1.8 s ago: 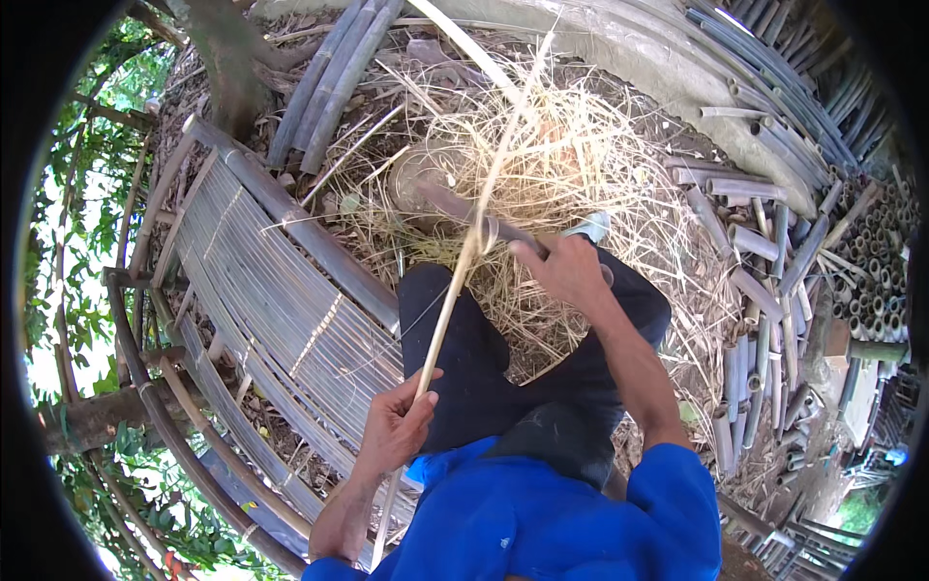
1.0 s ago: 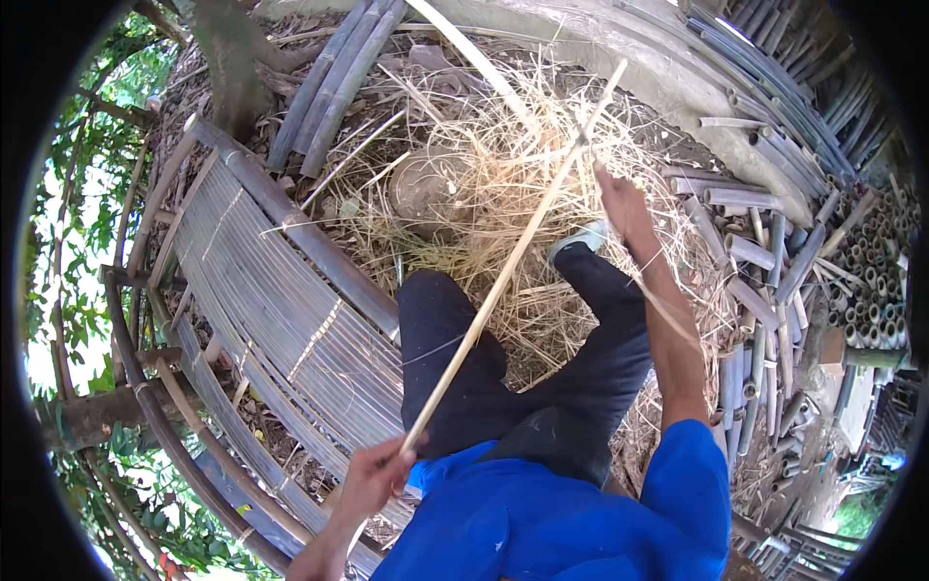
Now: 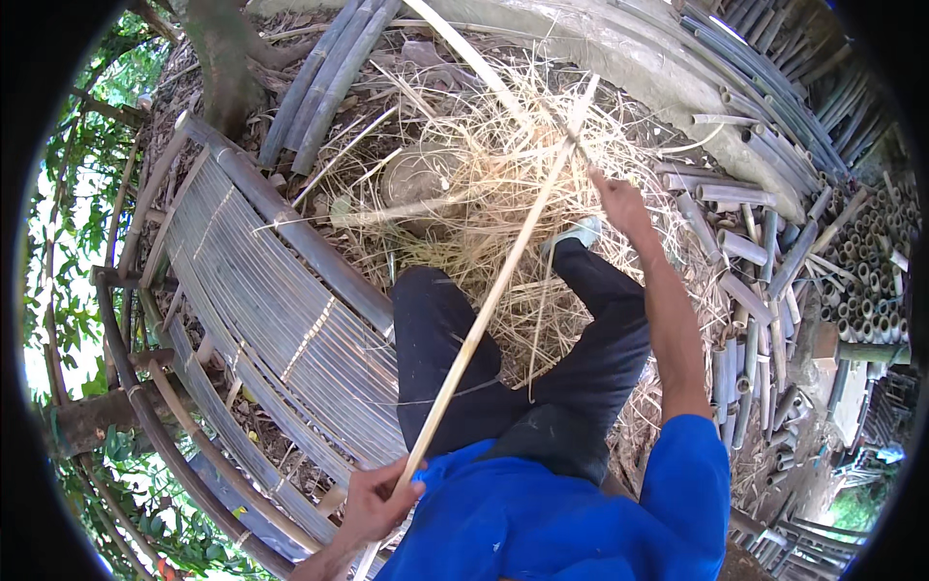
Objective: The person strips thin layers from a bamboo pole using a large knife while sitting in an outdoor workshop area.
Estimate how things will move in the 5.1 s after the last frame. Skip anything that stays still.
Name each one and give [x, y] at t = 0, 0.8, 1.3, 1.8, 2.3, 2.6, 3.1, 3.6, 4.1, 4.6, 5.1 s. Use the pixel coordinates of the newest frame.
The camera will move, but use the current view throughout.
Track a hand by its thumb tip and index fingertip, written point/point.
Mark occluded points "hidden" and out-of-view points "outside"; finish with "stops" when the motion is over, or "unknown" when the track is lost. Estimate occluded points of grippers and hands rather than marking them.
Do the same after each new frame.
large knife with black handle: [575, 144] [516, 198] [507, 214] [411, 258] [422, 236] [399, 230] [343, 268] [454, 225] [360, 245] [420, 227] [410, 227]
long narrow bamboo strip: [489, 308] [449, 285] [247, 351] [319, 289] [328, 269] [347, 251] [353, 266] [377, 256] [361, 263] [352, 247] [365, 248]
left hand: [420, 483]/[425, 468] [398, 394]/[399, 377] [178, 429]/[141, 439] [129, 463]/[151, 407] [150, 461]/[178, 375] [195, 393]/[243, 316] [191, 385]/[244, 344] [208, 389]/[262, 307] [183, 386]/[240, 331] [185, 383]/[247, 326] [196, 330]/[251, 322]
right hand: [589, 168]/[604, 201] [530, 221]/[537, 234] [478, 211]/[476, 223] [454, 286]/[456, 278] [458, 289]/[456, 259] [446, 274]/[447, 241] [413, 280]/[421, 259] [463, 245]/[473, 244] [419, 270]/[425, 251] [436, 251]/[442, 242] [442, 254]/[448, 247]

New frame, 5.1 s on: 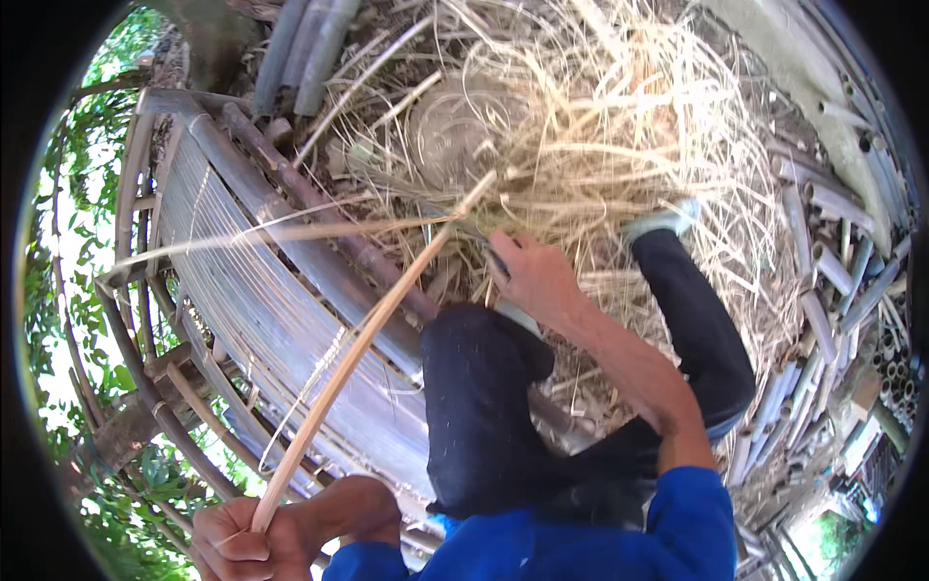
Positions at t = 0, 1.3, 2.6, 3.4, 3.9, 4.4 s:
large knife with black handle: [447, 218] [469, 194] [451, 205] [498, 172] [471, 223] [505, 168]
long narrow bamboo strip: [363, 341] [398, 345] [378, 337] [374, 333] [378, 347] [383, 342]
right hand: [495, 262]/[505, 252] [505, 238]/[518, 228] [495, 248]/[511, 245] [522, 205]/[536, 203] [483, 257]/[499, 242] [532, 207]/[547, 206]

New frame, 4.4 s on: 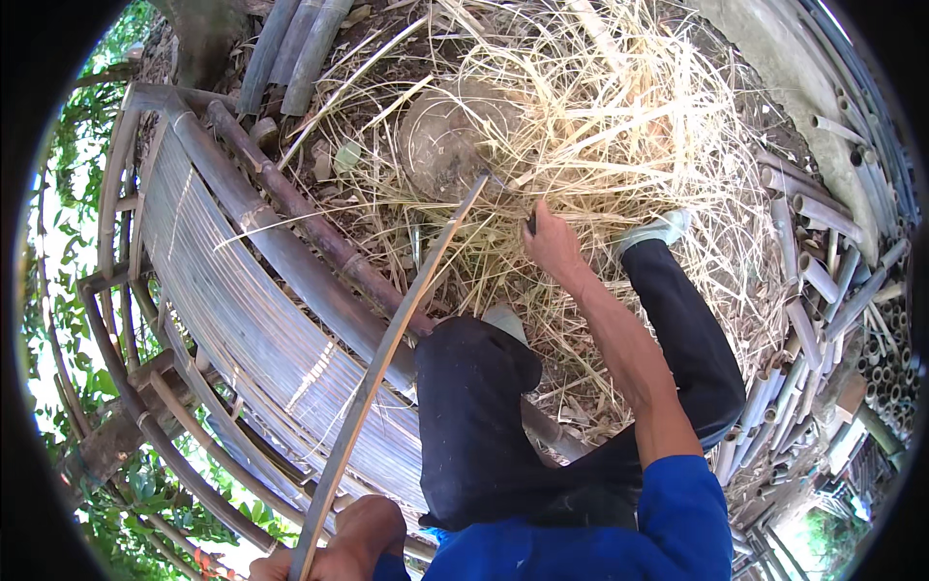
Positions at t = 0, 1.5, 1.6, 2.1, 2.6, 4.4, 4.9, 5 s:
large knife with black handle: [496, 180] [667, 203] [682, 219] [673, 244] [733, 193] [553, 221] [504, 254] [507, 245]
long narrow bamboo strip: [377, 366] [186, 430] [203, 355] [235, 382] [280, 521] [277, 388] [286, 390] [285, 387]
left hand: outside [191, 506]/[187, 471] [232, 486]/[236, 472] [464, 562]/[447, 562] [339, 521]/[330, 500] [241, 362]/[245, 361] [230, 356]/[231, 353] [228, 355]/[230, 352]
right hand: [523, 221]/[537, 219] [600, 338]/[637, 311] [610, 348]/[648, 321] [609, 363]/[645, 340] [690, 301]/[719, 266] [581, 305]/[599, 301] [544, 336]/[565, 330] [548, 334]/[569, 329]

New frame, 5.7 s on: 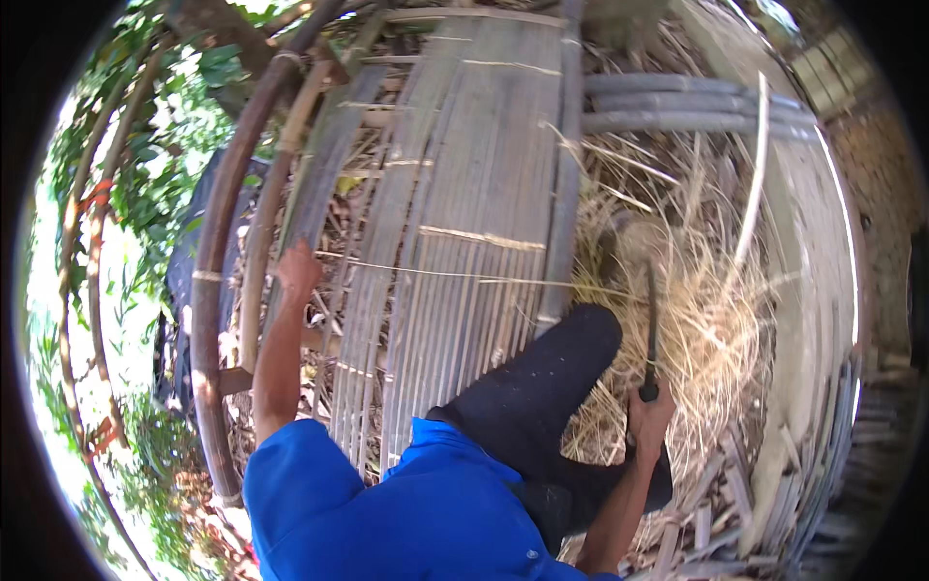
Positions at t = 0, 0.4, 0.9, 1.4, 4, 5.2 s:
large knife with black handle: [652, 337] [655, 344] [679, 382] [721, 431] [697, 396] [675, 341]
long pale bamboo strip: hidden hidden hidden hidden [861, 133] [768, 500]
thin bamboo sliver: [443, 273] [544, 283] [710, 295] hidden hidden hidden
left hand: [320, 264]/[308, 255] [438, 288]/[438, 271] [745, 362]/[749, 335] [418, 199]/[404, 192] unknown
right hand: [635, 390]/[647, 389] [645, 402]/[658, 401] [665, 414]/[677, 408] [694, 440]/[691, 444] [666, 408]/[667, 410] [645, 400]/[669, 378]

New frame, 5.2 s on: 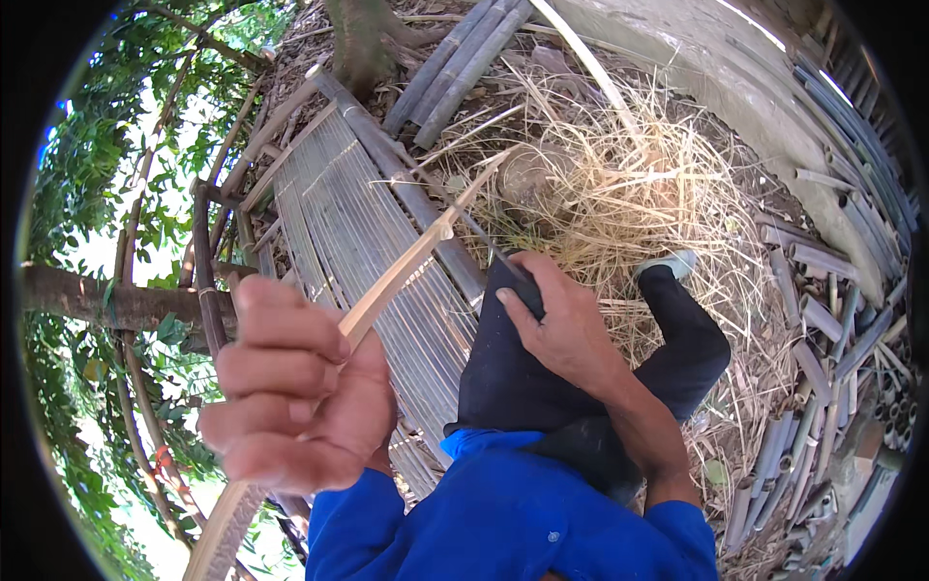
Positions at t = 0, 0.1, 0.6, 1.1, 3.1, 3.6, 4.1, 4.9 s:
large knife with black handle: [482, 237] [470, 249] [403, 221] [417, 229] [532, 288] [413, 252] [351, 291] [555, 218]
long pale bamboo strip: [370, 305] [382, 307] [394, 297] [393, 304] [339, 281] [437, 276] [459, 237] [463, 204]
left hand: [238, 474]/[307, 420] [247, 510]/[311, 435] [245, 528]/[305, 451] [274, 494]/[306, 459] unknown
right hand: [508, 297]/[519, 262] [497, 299]/[509, 266] [476, 287]/[489, 278] [474, 297]/[485, 285] [554, 337]/[568, 320] [496, 316]/[511, 279] [496, 299]/[518, 271] [563, 244]/[575, 238]

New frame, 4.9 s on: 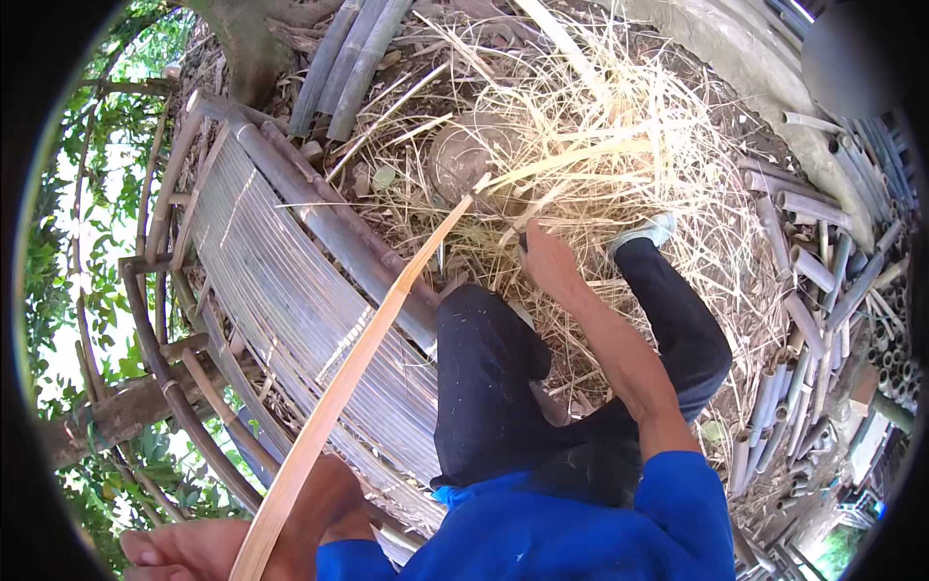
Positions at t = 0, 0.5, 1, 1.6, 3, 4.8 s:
large knife with black handle: [501, 215] [458, 219] [466, 222] [474, 206] [479, 153] [498, 175]
long pale bamboo strip: [356, 363] [352, 273] [355, 279] [358, 286] hidden [361, 287]
right hand: [517, 247]/[529, 236] [487, 253]/[503, 239] [481, 247]/[495, 232] [494, 229]/[508, 223] [501, 209]/[514, 199] [515, 221]/[526, 208]

